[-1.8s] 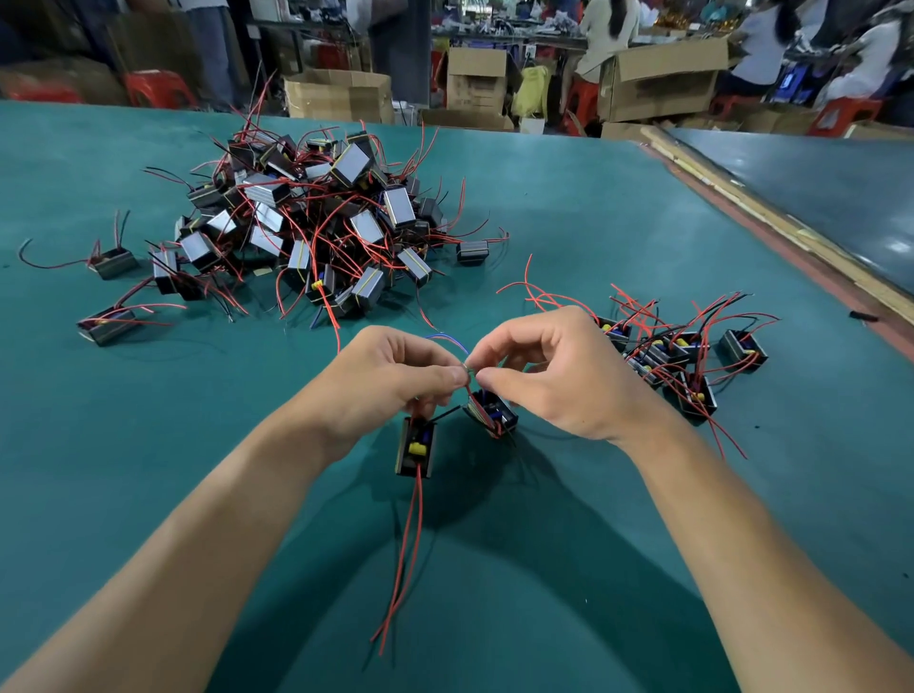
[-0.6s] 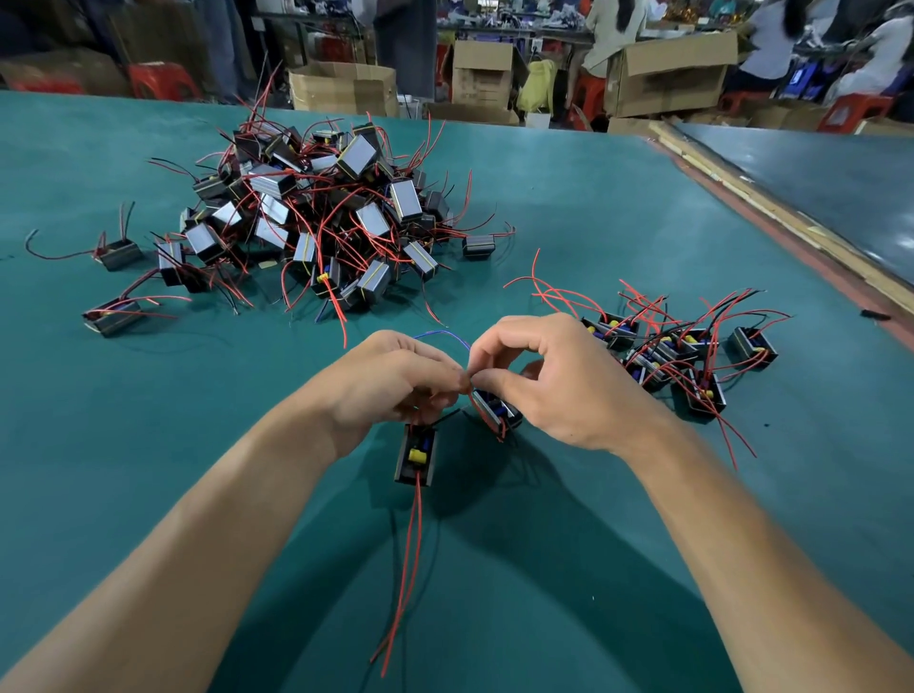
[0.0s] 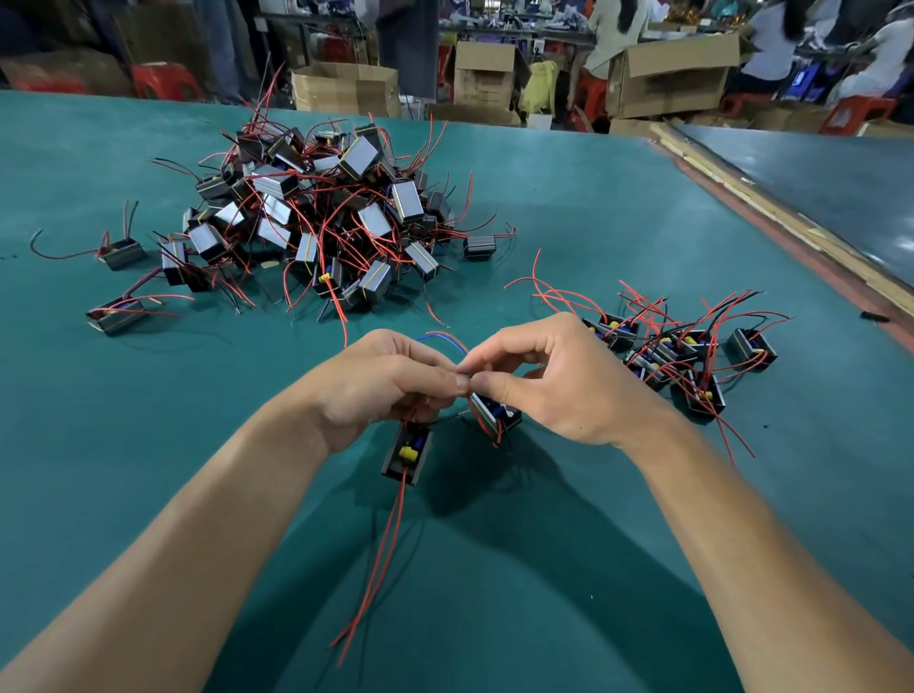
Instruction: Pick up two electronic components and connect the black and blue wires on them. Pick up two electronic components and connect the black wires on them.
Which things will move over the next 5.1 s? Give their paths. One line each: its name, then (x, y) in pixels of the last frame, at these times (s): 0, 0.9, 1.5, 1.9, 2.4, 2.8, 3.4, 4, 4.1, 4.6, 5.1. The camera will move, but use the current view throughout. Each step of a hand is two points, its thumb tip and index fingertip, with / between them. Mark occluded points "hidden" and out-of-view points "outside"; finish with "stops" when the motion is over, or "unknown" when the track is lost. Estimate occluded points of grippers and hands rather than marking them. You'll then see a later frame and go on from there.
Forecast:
black electronic module with wires: (407, 451) (412, 427) (410, 430) (413, 435) (406, 428) (409, 425) (538, 338) hidden hidden hidden hidden
black electronic module with blue wire: (496, 413) (500, 407) (498, 412) (500, 406) (471, 412) (468, 405) hidden hidden hidden hidden hidden
black electronic module with red and black wires: (330, 276) (330, 276) (330, 276) (330, 276) (330, 276) (330, 276) (330, 276) (330, 276) (330, 276) (412, 341) (492, 404)
left hand: (465, 390)/(469, 400) (460, 362)/(460, 378) (468, 375)/(466, 391) (457, 361)/(458, 376) (436, 343)/(431, 356) (343, 292)/(327, 280) (338, 308)/(336, 299) (366, 328)/(349, 309) (364, 326)/(343, 310) (442, 343)/(459, 392) (377, 312)/(356, 276)
right hand: (466, 380)/(461, 380) (475, 363)/(479, 369) (477, 375)/(485, 391) (482, 355)/(480, 364) (404, 428)/(458, 421) (420, 423)/(459, 420) (517, 333)/(552, 280) (494, 356)/(520, 343) (514, 345)/(538, 337) (471, 390)/(454, 325) (477, 419)/(458, 399)

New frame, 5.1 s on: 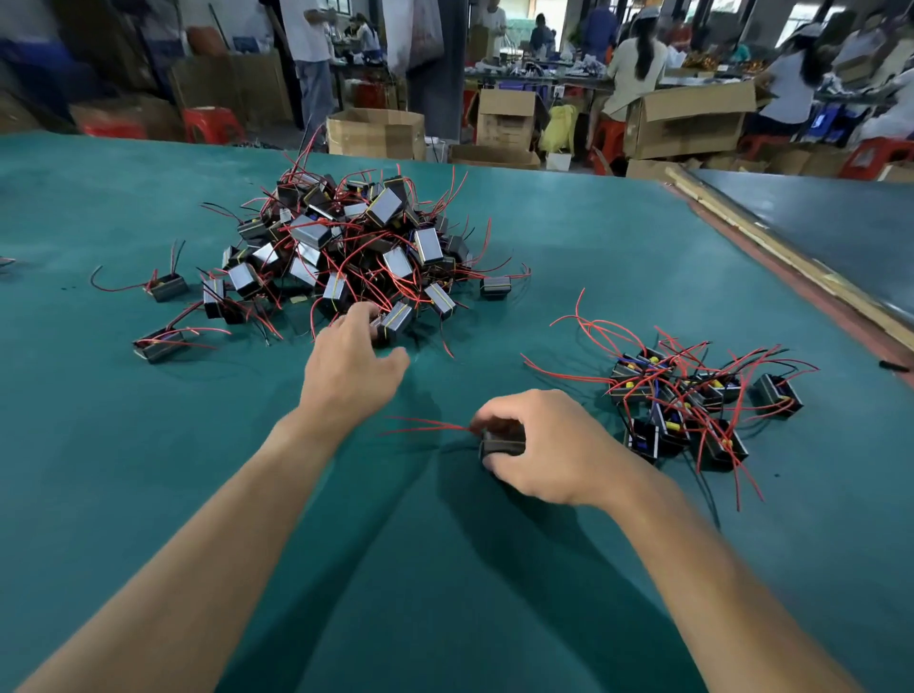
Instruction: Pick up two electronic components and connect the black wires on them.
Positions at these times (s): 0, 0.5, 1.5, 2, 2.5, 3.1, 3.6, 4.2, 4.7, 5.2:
black electronic module with red and black wires: (501, 442) (524, 410) (516, 452) (512, 479) (514, 469) (538, 470) (518, 459) stops
black electronic module with red and black wires: (376, 332) (403, 371) (410, 400) (415, 407) (408, 424) (434, 425) (434, 429) (437, 439) stops
left hand: (395, 348)/(377, 314) (423, 382)/(412, 382) (396, 365)/(372, 258) (424, 371)/(429, 379) (424, 360)/(430, 358) (436, 362)/(444, 367) (438, 375)/(430, 373) (458, 388)/(453, 388) (468, 381)/(473, 394) (472, 384)/(482, 387)
right hand: (486, 456)/(469, 435) (494, 406)/(507, 396) (505, 415)/(493, 416) (478, 425)/(470, 422) (481, 411)/(489, 408) (491, 408)/(491, 396) (486, 392)/(484, 402) (491, 377)/(490, 378) (493, 372)/(492, 382) (492, 372)/(487, 368)

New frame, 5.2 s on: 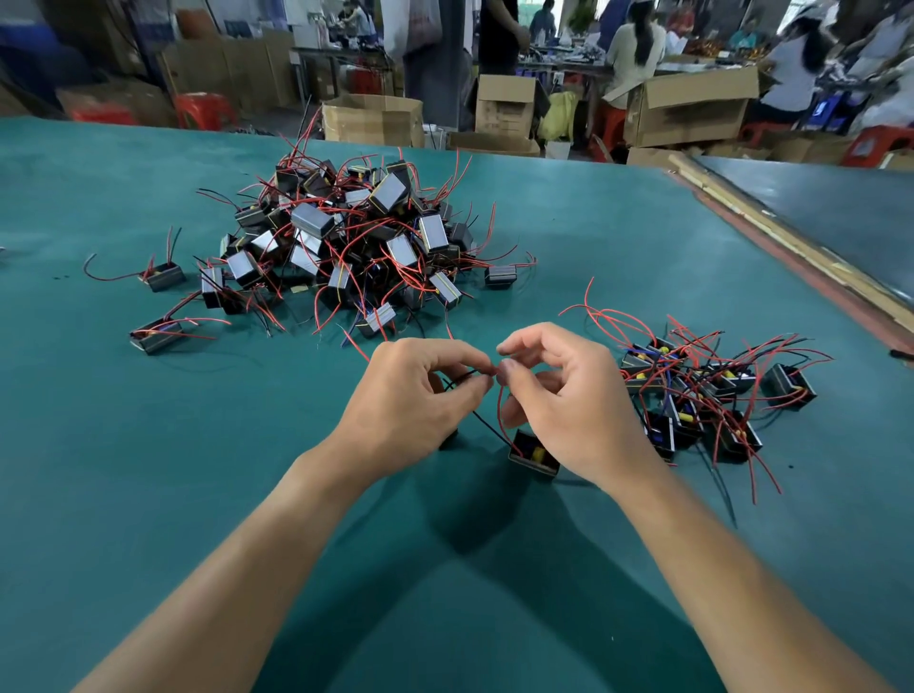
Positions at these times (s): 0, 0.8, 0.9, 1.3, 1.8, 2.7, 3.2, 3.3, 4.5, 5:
left hand: (484, 376)/(495, 378) (493, 382)/(493, 395) (492, 382)/(494, 391) (495, 387)/(498, 400) (487, 380)/(495, 399) (487, 377)/(493, 388) (489, 379)/(498, 388) (490, 379)/(498, 387) (489, 382)/(493, 388) (448, 368)/(458, 360)
right hand: (505, 364)/(501, 359) (504, 361)/(501, 370) (504, 363)/(503, 378) (506, 374)/(507, 391) (506, 371)/(500, 354) (511, 361)/(501, 370) (505, 368)/(504, 380) (505, 369)/(502, 376) (504, 380)/(510, 388) (526, 358)/(529, 367)

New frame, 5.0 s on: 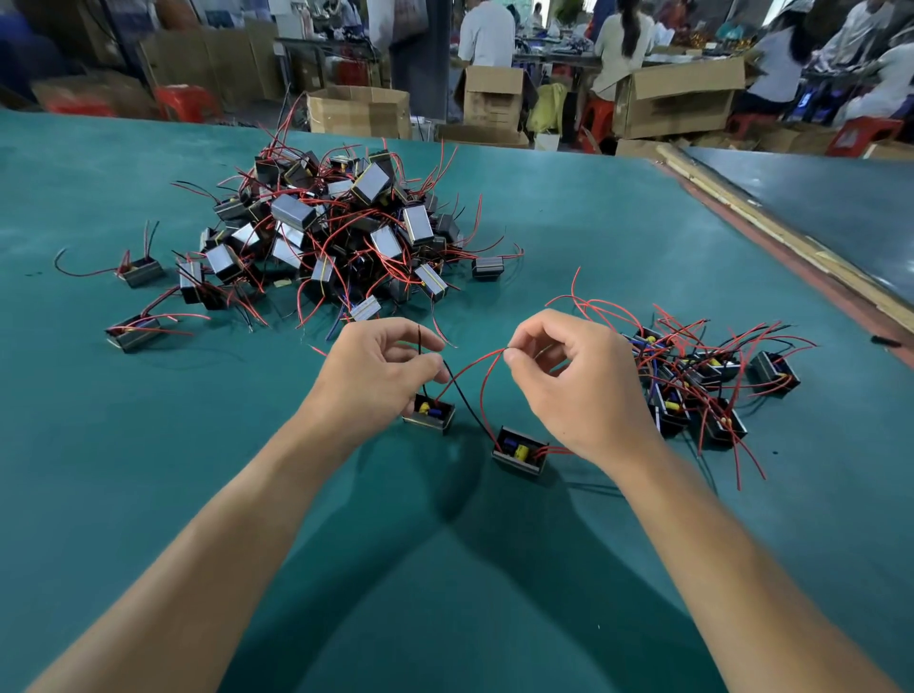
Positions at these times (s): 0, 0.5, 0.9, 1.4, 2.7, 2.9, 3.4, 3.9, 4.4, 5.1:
black electronic module with red and black wires: (520, 451) (520, 453) (520, 455) (517, 461) (514, 464) (513, 467) (527, 470) (526, 488) (516, 485) (516, 483)
black electronic module with red and black wires: (428, 413) (438, 418) (434, 415) (439, 420) hidden hidden hidden (420, 426) (415, 425) (408, 423)
left hand: (432, 360)/(442, 351) (460, 366)/(463, 353) (458, 357)/(453, 351) (475, 378)/(479, 382) (477, 379)/(483, 387) (480, 385)/(484, 394) (478, 380)/(482, 392) (474, 390)/(477, 402) (480, 379)/(484, 390) (462, 376)/(465, 390)
right hand: (511, 348)/(514, 357) (509, 356)/(511, 363) (502, 360)/(503, 365) (491, 367)/(489, 372) (484, 368)/(490, 394) (489, 374)/(488, 385) (491, 369)/(492, 387) (487, 376)/(488, 389) (488, 368)/(489, 389) (481, 365)/(483, 377)

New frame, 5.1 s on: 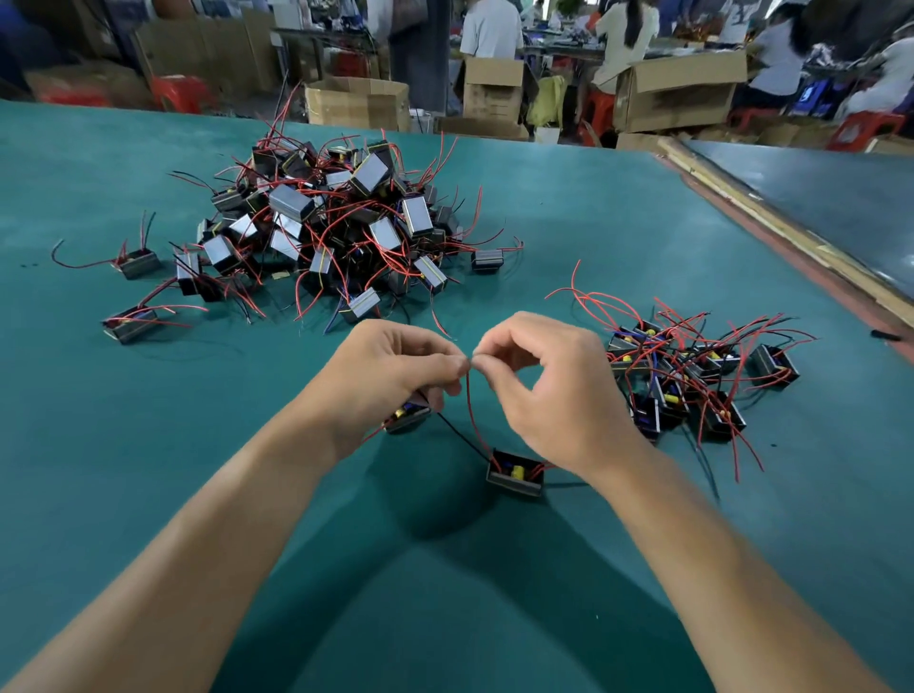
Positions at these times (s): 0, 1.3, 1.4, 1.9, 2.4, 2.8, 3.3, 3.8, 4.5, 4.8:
left hand: (462, 368)/(465, 381) (466, 364)/(469, 375) (469, 363)/(473, 372) (475, 366)/(478, 376) (476, 373)/(477, 386) (475, 378)/(482, 389) (470, 384)/(473, 400) (466, 372)/(469, 384) (482, 381)/(486, 390) (476, 376)/(482, 388)
right hand: (481, 357)/(483, 368) (482, 365)/(485, 382) (476, 369)/(480, 388) (479, 376)/(483, 393) (485, 381)/(489, 397) (477, 370)/(484, 400) (482, 376)/(486, 391) (483, 360)/(481, 375) (483, 383)/(492, 397) (491, 375)/(497, 385)

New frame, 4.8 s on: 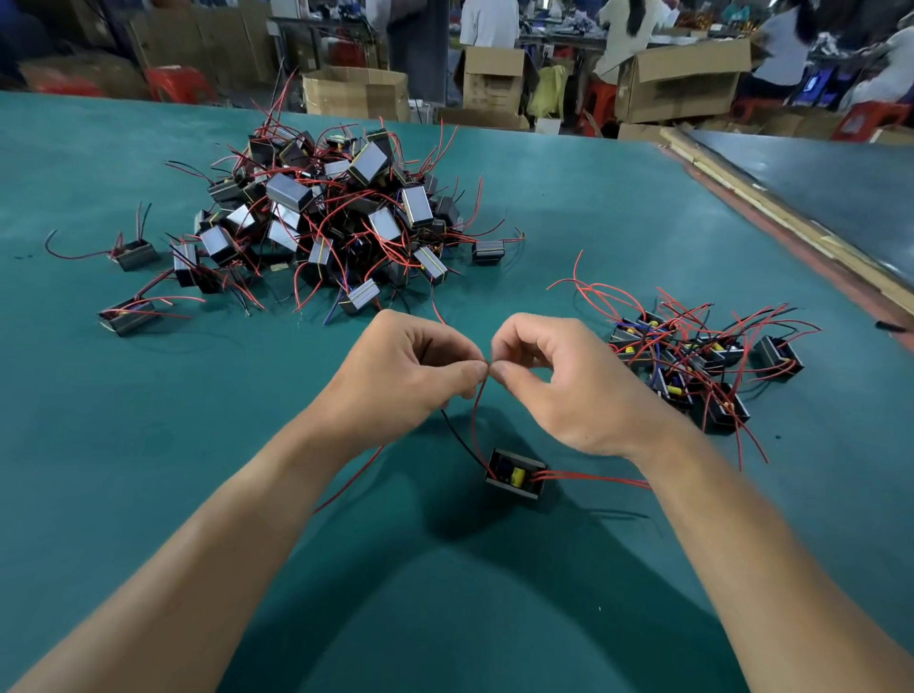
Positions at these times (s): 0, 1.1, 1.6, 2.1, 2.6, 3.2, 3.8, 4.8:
left hand: (477, 368)/(483, 380) (434, 364)/(435, 339) (450, 369)/(448, 366) (463, 362)/(456, 366) (454, 367)/(448, 379) (463, 371)/(458, 378) (448, 352)/(438, 348) (459, 358)/(454, 365)
right hand: (492, 367)/(498, 377) (508, 349)/(503, 355) (492, 360)/(497, 391) (496, 357)/(495, 368) (499, 373)/(500, 384) (497, 358)/(479, 367) (467, 399)/(471, 420) (469, 397)/(470, 419)

